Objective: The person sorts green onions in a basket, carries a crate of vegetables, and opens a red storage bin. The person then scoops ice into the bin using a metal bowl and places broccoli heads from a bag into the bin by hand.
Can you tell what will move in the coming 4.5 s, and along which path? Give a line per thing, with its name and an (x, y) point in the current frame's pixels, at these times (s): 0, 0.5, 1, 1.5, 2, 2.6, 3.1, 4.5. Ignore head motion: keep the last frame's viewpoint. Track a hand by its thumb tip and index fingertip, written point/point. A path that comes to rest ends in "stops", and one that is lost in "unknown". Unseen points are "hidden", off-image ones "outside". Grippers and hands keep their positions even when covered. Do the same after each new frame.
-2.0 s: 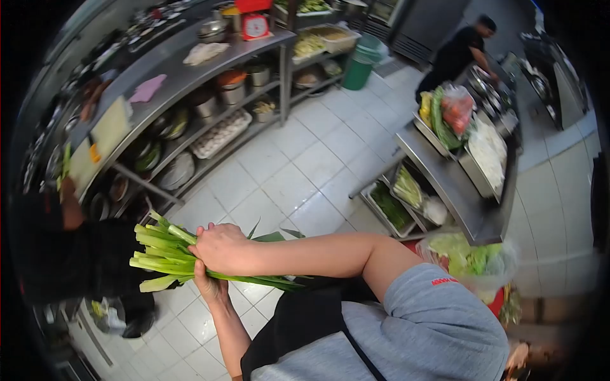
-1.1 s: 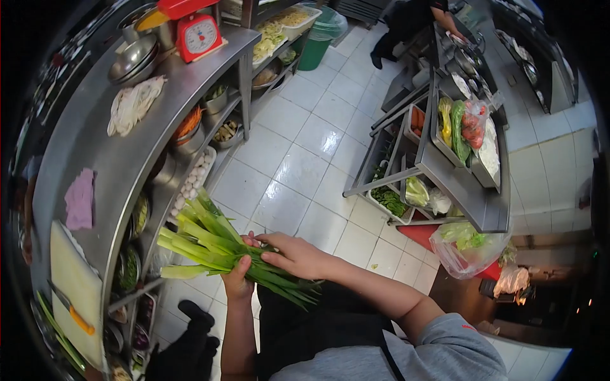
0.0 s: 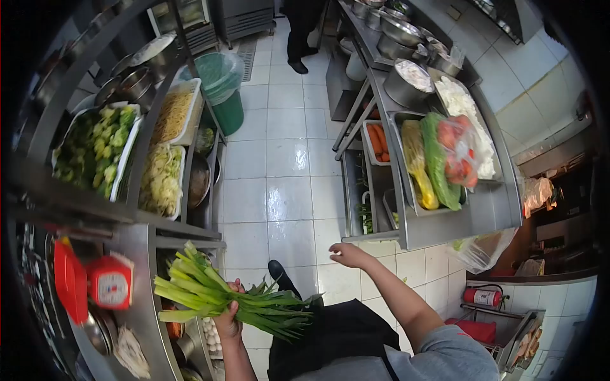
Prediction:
bunch of green onions: (227, 298) (242, 182) (260, 161) (263, 164) (261, 163) (247, 132) (375, 149) (513, 378)
gray plastic basket of green onions: (358, 176) (358, 176) (358, 176) (374, 180) (331, 195) (296, 224) (342, 279) outside
left hand: (236, 303)/(226, 284) (248, 182)/(242, 179) (267, 160)/(260, 163) (270, 164)/(263, 165) (268, 163)/(260, 164) (245, 133)/(248, 135) (355, 176)/(371, 172) (519, 375)/(524, 367)
right hand: (330, 257)/(330, 251) (342, 202)/(341, 206) (374, 193)/(374, 193) (368, 189)/(367, 189) (329, 214)/(331, 211) (308, 263)/(309, 262) (314, 317)/(324, 315) outside

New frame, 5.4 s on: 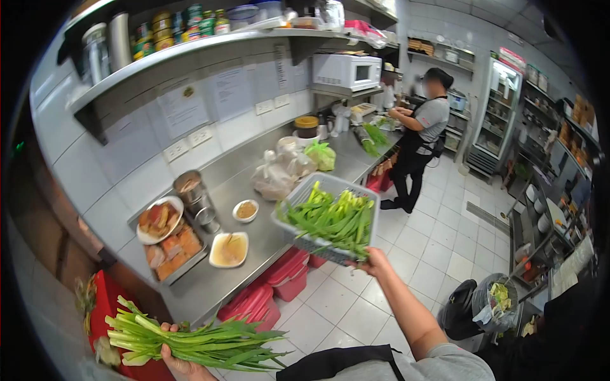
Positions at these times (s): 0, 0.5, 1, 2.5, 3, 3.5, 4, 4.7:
bunch of green onions: (181, 343) (240, 264) (258, 237) hidden (277, 123) (305, 181) (309, 177) (310, 165)
gray plastic basket of green onions: (327, 217) (310, 202) (309, 212) stops
left hand: (168, 347)/(161, 325) (226, 274)/(220, 258) (239, 236)/(231, 230) unknown
right hand: (359, 249)/(352, 249) (337, 222)/(333, 225) (355, 202)/(355, 208) unknown

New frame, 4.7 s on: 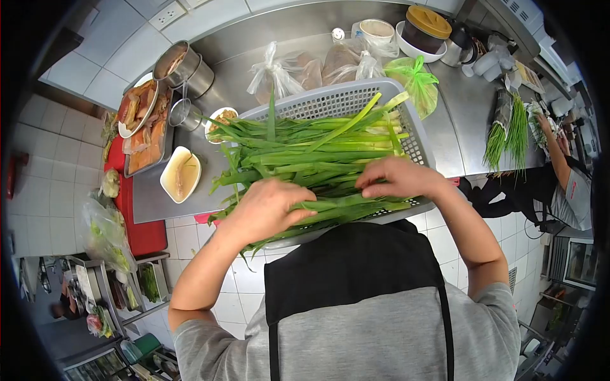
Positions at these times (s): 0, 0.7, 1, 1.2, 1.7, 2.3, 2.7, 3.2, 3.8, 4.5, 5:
handful of green onion leaves: hidden hidden hidden hidden hidden hidden hidden hidden hidden (371, 95) (354, 120)
left hand: (309, 211)/(307, 198) (299, 219)/(310, 198) (297, 181)/(295, 173) (277, 148)/(272, 143) (332, 195)/(343, 189) (314, 200)/(318, 188) (257, 160)/(261, 149) (307, 172)/(325, 158) (311, 175)/(311, 165) (282, 156)/(291, 148) (317, 141)/(325, 133)
right hand: (369, 195)/(367, 187) (378, 179)/(372, 164) (382, 168)/(385, 169) (393, 144)/(391, 146) (374, 165)/(375, 154) (364, 173)/(361, 161) (369, 146)/(373, 142) (364, 168)/(364, 152) (363, 161)/(362, 147) (381, 112)/(381, 103) (368, 148)/(364, 130)

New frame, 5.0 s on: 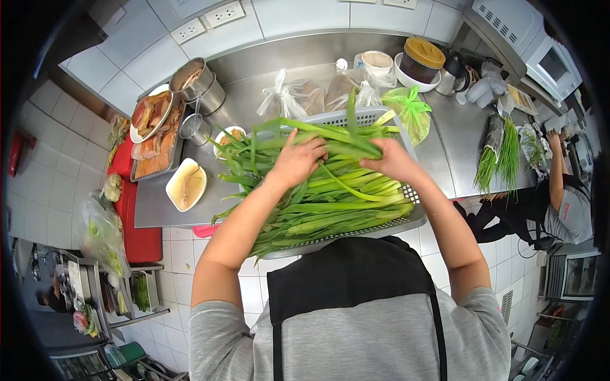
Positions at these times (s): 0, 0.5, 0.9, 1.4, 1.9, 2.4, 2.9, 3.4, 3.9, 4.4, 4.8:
handful of green onion leaves: (351, 143) (348, 128) (364, 115) (418, 109) (420, 96) (430, 59) hidden hidden hidden hidden hidden
long single green onion leaf: (310, 129) (299, 125) (305, 129) (336, 120) (219, 77) (310, 127) (310, 127) (310, 127) (310, 127) hidden hidden
left hand: (317, 161)/(324, 155) (302, 163)/(313, 150) (340, 174)/(340, 166) (322, 132)/(320, 131) (115, 1)/outside (363, 160)/(355, 132) (228, 135)/(239, 129) (306, 185)/(308, 169) (262, 211)/(254, 188) (324, 277)/(315, 263) (325, 235)/(328, 224)
right hand: (362, 168)/(360, 152) (366, 142)/(360, 132) (362, 142)/(356, 132) (404, 125)/(394, 120) (407, 108)/(395, 109) (415, 62)/(409, 63) (388, 183)/(381, 174) (384, 187)/(375, 158) (402, 190)/(397, 161) (414, 166)/(418, 130) (406, 181)/(395, 172)

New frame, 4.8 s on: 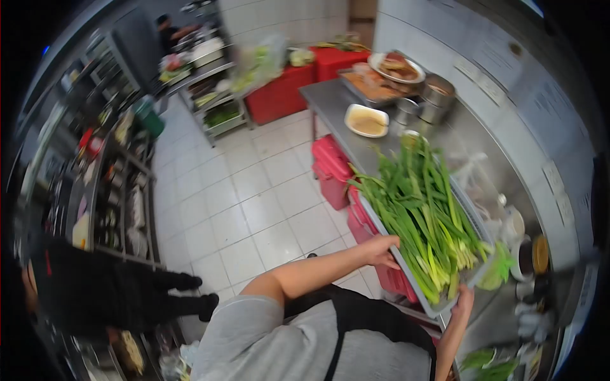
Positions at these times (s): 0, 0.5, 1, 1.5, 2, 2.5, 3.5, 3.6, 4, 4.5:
gray plastic basket of green onions: (424, 227) (319, 220) (234, 198) (221, 157) (193, 158) (233, 97) (310, 49) (314, 49) (328, 44) (330, 56)
left hand: (400, 242)/(405, 243) (274, 257)/(288, 252) (204, 234)/(217, 231) (200, 178)/(206, 175) (184, 177)/(192, 178) (216, 106)/(223, 108) (294, 45)/(298, 48) (298, 45)/(301, 47) (317, 39)/(320, 42) (317, 44)/(316, 46)
right hand: (458, 286)/(459, 275) (371, 278)/(371, 262) (272, 215)/(271, 198) (257, 153)/(257, 146) (239, 125)/(244, 128) (271, 85)/(273, 91) (332, 55)/(334, 57) (334, 49)/(336, 51) (343, 62)/(344, 64) (364, 57)/(367, 60)

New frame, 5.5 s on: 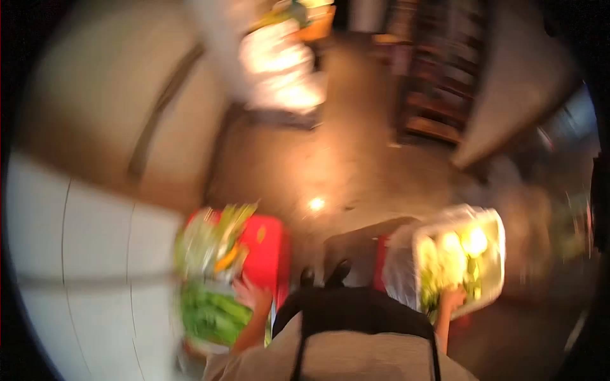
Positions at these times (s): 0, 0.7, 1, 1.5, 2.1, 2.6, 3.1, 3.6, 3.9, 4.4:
gray plastic basket of green onions: (221, 314) (215, 317) (207, 317) hidden hidden hidden hidden hidden hidden hidden
plastic-lined crate of vegetables: (453, 262) (451, 241) (456, 256) (454, 259) (452, 261) (466, 246) (465, 239) (466, 250) (466, 255) (457, 265)
left hand: (265, 288)/(242, 276) (265, 300)/(238, 298) (265, 299)/(252, 293) (270, 253)/(264, 238) (415, 212)/(408, 207) (411, 218)/(402, 226) (430, 185)/(434, 184) (480, 195)/(486, 197) (507, 230)/(512, 230) (500, 249)/(501, 249)
right hand: (449, 284)/(458, 281) (423, 222)/(425, 209) (434, 244)/(440, 233) (460, 294)/(474, 302) (451, 306)/(452, 310) (451, 301)/(450, 301) (422, 278)/(414, 272) (420, 278)/(418, 276) (417, 279)/(415, 279) (400, 280)/(393, 287)

